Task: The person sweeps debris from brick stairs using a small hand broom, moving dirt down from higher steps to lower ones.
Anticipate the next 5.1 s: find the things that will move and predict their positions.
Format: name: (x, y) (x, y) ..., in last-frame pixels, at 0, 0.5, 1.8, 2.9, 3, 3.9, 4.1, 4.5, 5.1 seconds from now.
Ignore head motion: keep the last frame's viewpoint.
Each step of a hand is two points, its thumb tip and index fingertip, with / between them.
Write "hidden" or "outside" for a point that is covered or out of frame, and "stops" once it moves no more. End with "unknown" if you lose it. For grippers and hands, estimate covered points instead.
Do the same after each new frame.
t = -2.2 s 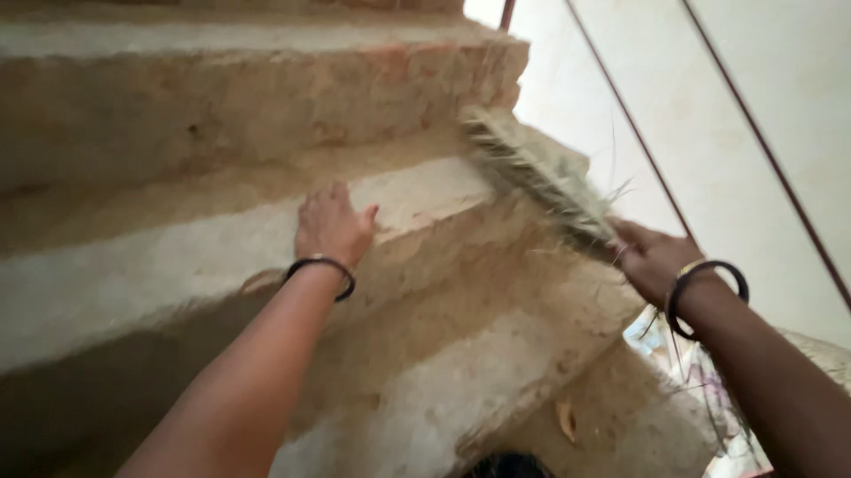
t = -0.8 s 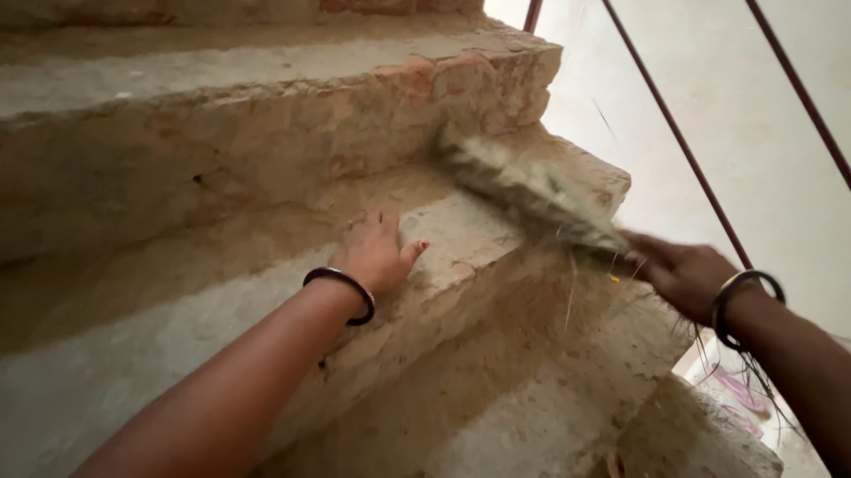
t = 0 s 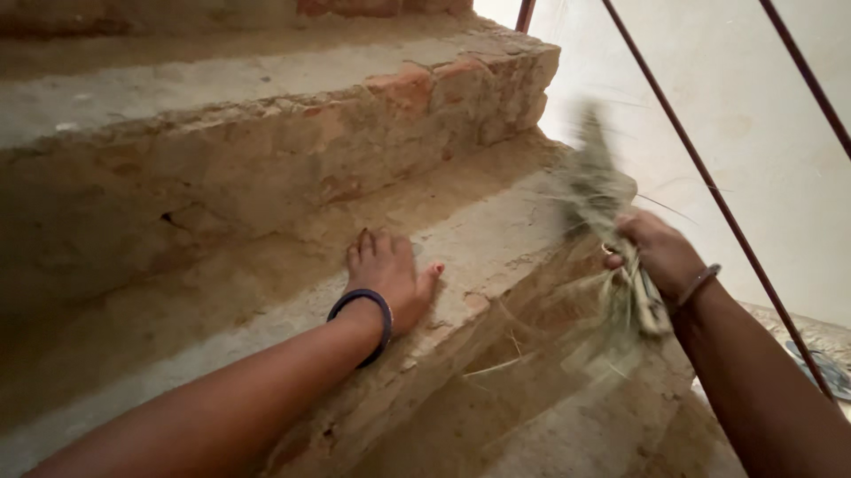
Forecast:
dried grass hand broom: (605, 219) (579, 206) (624, 218) (606, 170) (606, 184) (359, 379) outside outside (468, 352)
left hand: (437, 267)/(399, 237) (443, 261)/(405, 236) (445, 275)/(405, 242) (444, 263)/(408, 235) (444, 256)/(411, 233) outside outside outside outside
right hand: (627, 227)/(612, 231) (594, 207)/(581, 212) (621, 230)/(622, 219) (628, 255)/(623, 238) (625, 264)/(616, 245) (514, 464)/(452, 376) outside outside (546, 449)/(509, 363)

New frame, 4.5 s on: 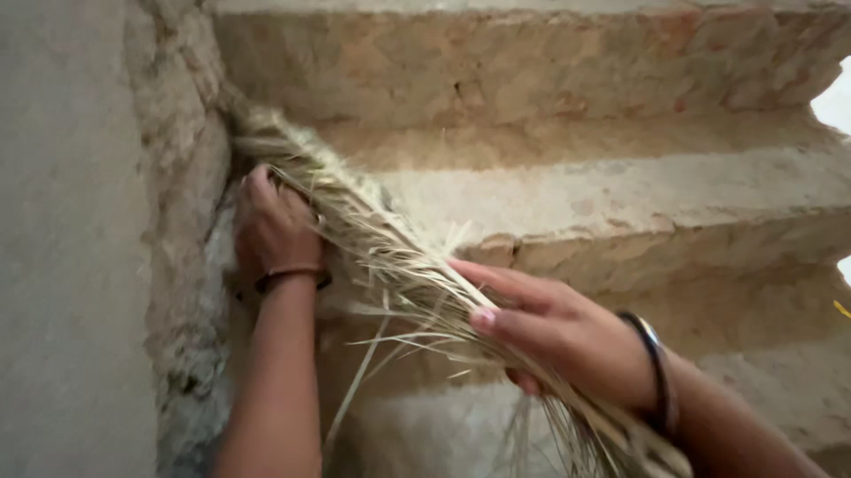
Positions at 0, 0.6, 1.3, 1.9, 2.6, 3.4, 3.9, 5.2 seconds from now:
dried grass hand broom: (406, 266) (663, 261) (826, 269) (635, 262) (531, 277) (615, 286) (646, 297) (741, 230)
left hand: (288, 182)/(271, 162) (298, 179)/(283, 169) (300, 184)/(290, 180) (299, 179)/(285, 174) (303, 179)/(292, 176) (345, 182)/(332, 164) (503, 199)/(480, 186) (533, 212)/(497, 184)
right hand: (488, 316)/(454, 263) (701, 354)/(694, 292) (813, 318)/(815, 291) (704, 330)/(686, 302) (601, 353)/(575, 299) (678, 347)/(653, 297) (737, 382)/(696, 333) (762, 273)/(751, 262)

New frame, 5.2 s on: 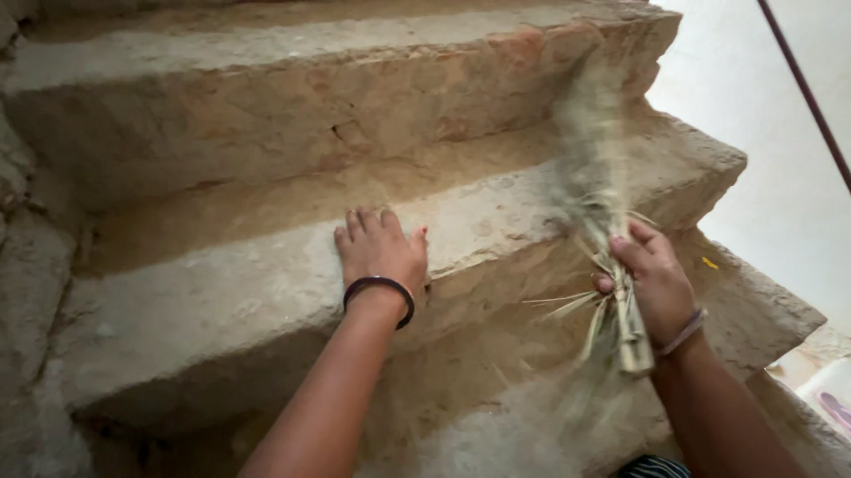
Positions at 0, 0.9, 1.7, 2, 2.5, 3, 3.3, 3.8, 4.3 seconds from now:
dried grass hand broom: (598, 206) (662, 164) (655, 180) (626, 203) (546, 152) (564, 138) (610, 140) (667, 177) (616, 176)
left hand: (423, 232)/(381, 212) (424, 231)/(382, 210) (489, 226)/(467, 216) (599, 225)/(603, 246) (508, 197)/(494, 180) (540, 165)/(518, 168) (562, 167)/(539, 170) (608, 182)/(577, 182) (582, 186)/(545, 199)
right hand: (623, 239)/(613, 231) (678, 156)/(670, 156) (637, 207)/(631, 186) (615, 243)/(605, 209) (545, 253)/(566, 219) (536, 244)/(559, 206) (534, 258)/(563, 220) (532, 256)/(570, 245) (533, 253)/(561, 235)

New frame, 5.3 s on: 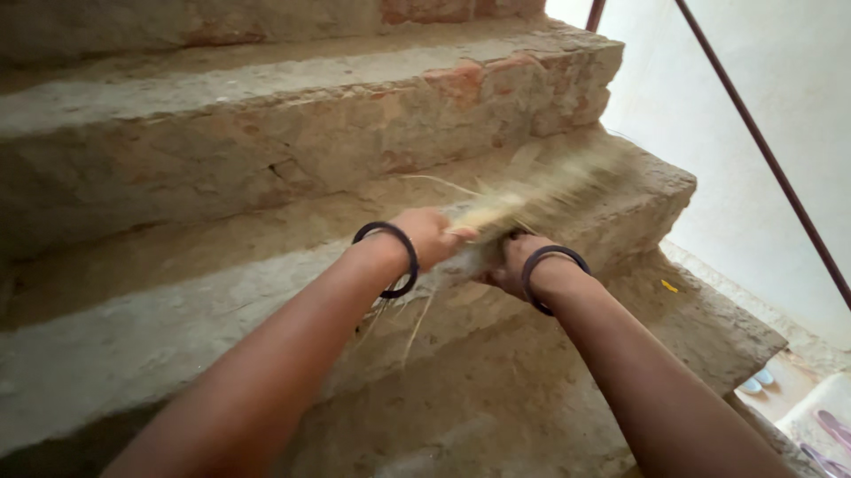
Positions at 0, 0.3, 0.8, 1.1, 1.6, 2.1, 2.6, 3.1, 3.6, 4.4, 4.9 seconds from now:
dried grass hand broom: (512, 206) (483, 192) (502, 203) (548, 184) (523, 239) (538, 252) (589, 248) (633, 247) (525, 298) (611, 236) (636, 226)
left hand: (474, 230)/(443, 238) (471, 219)/(443, 228) (480, 253)/(470, 252) (520, 305)/(508, 273) (379, 274)/(363, 260) (376, 272)/(357, 264) (375, 267)/(356, 253) (368, 264)/(347, 250) (344, 260)/(325, 227) (354, 257)/(329, 228) (358, 259)/(333, 228)
right hand: (475, 278)/(501, 237) (476, 273)/(508, 236) (531, 204)/(524, 195) (510, 224)/(538, 203) (608, 276)/(597, 234) (604, 284)/(612, 253) (611, 282)/(610, 240) (636, 266)/(630, 255) (579, 328)/(540, 300) (643, 263)/(619, 246) (664, 236)/(643, 244)

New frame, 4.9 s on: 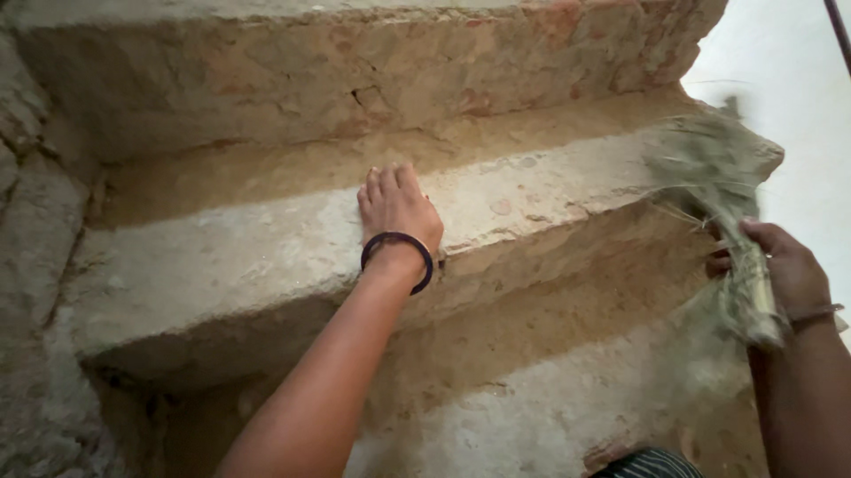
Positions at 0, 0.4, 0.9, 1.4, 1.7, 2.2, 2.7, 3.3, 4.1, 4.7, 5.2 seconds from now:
dried grass hand broom: (718, 199) (727, 217) (702, 217) (722, 224) (623, 244) (519, 91) (521, 53) (449, 32) (625, 63) (614, 89) (513, 156)
left hand: (423, 197)/(402, 163) (422, 197)/(402, 168) (422, 199)/(402, 167) (421, 197)/(401, 168) (420, 201)/(401, 174) (327, 151)/(306, 129) (262, 85)/(217, 9) (300, 74)/(265, 12) (299, 67)/(264, 12) (296, 76)/(262, 14) (313, 169)/(274, 132)
right hand: (749, 212)/(722, 218) (730, 241)/(711, 244) (704, 262)/(711, 219) (715, 268)/(708, 262) (666, 308)/(668, 280) (575, 167)/(554, 100) (531, 69)/(518, 56) (492, 53)/(468, 34) (631, 87)/(630, 75) (636, 118)/(639, 88) (612, 261)/(581, 200)

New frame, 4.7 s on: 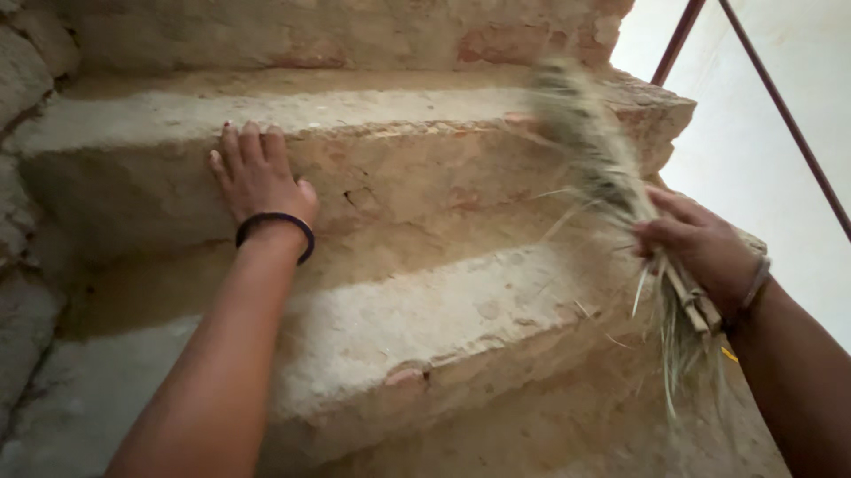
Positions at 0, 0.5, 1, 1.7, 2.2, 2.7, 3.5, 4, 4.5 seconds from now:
dried grass hand broom: (618, 193) (529, 279) (655, 306) (778, 335) (723, 342) (597, 366) (630, 375) (685, 334) (534, 381)
left hand: (303, 181)/(273, 128) (319, 276)/(279, 239) (332, 339)/(311, 329) (324, 348)/(315, 332) (331, 361)/(321, 342) (338, 362)/(330, 351) (347, 369)/(338, 353) (348, 375)/(339, 360) (214, 448)/(222, 413)
right hand: (644, 224)/(641, 191) (644, 395)/(602, 321) (720, 359)/(723, 325) (799, 379)/(799, 348) (756, 402)/(753, 363) (707, 444)/(648, 374) (714, 460)/(680, 408) (729, 414)/(729, 371) outside/(636, 443)

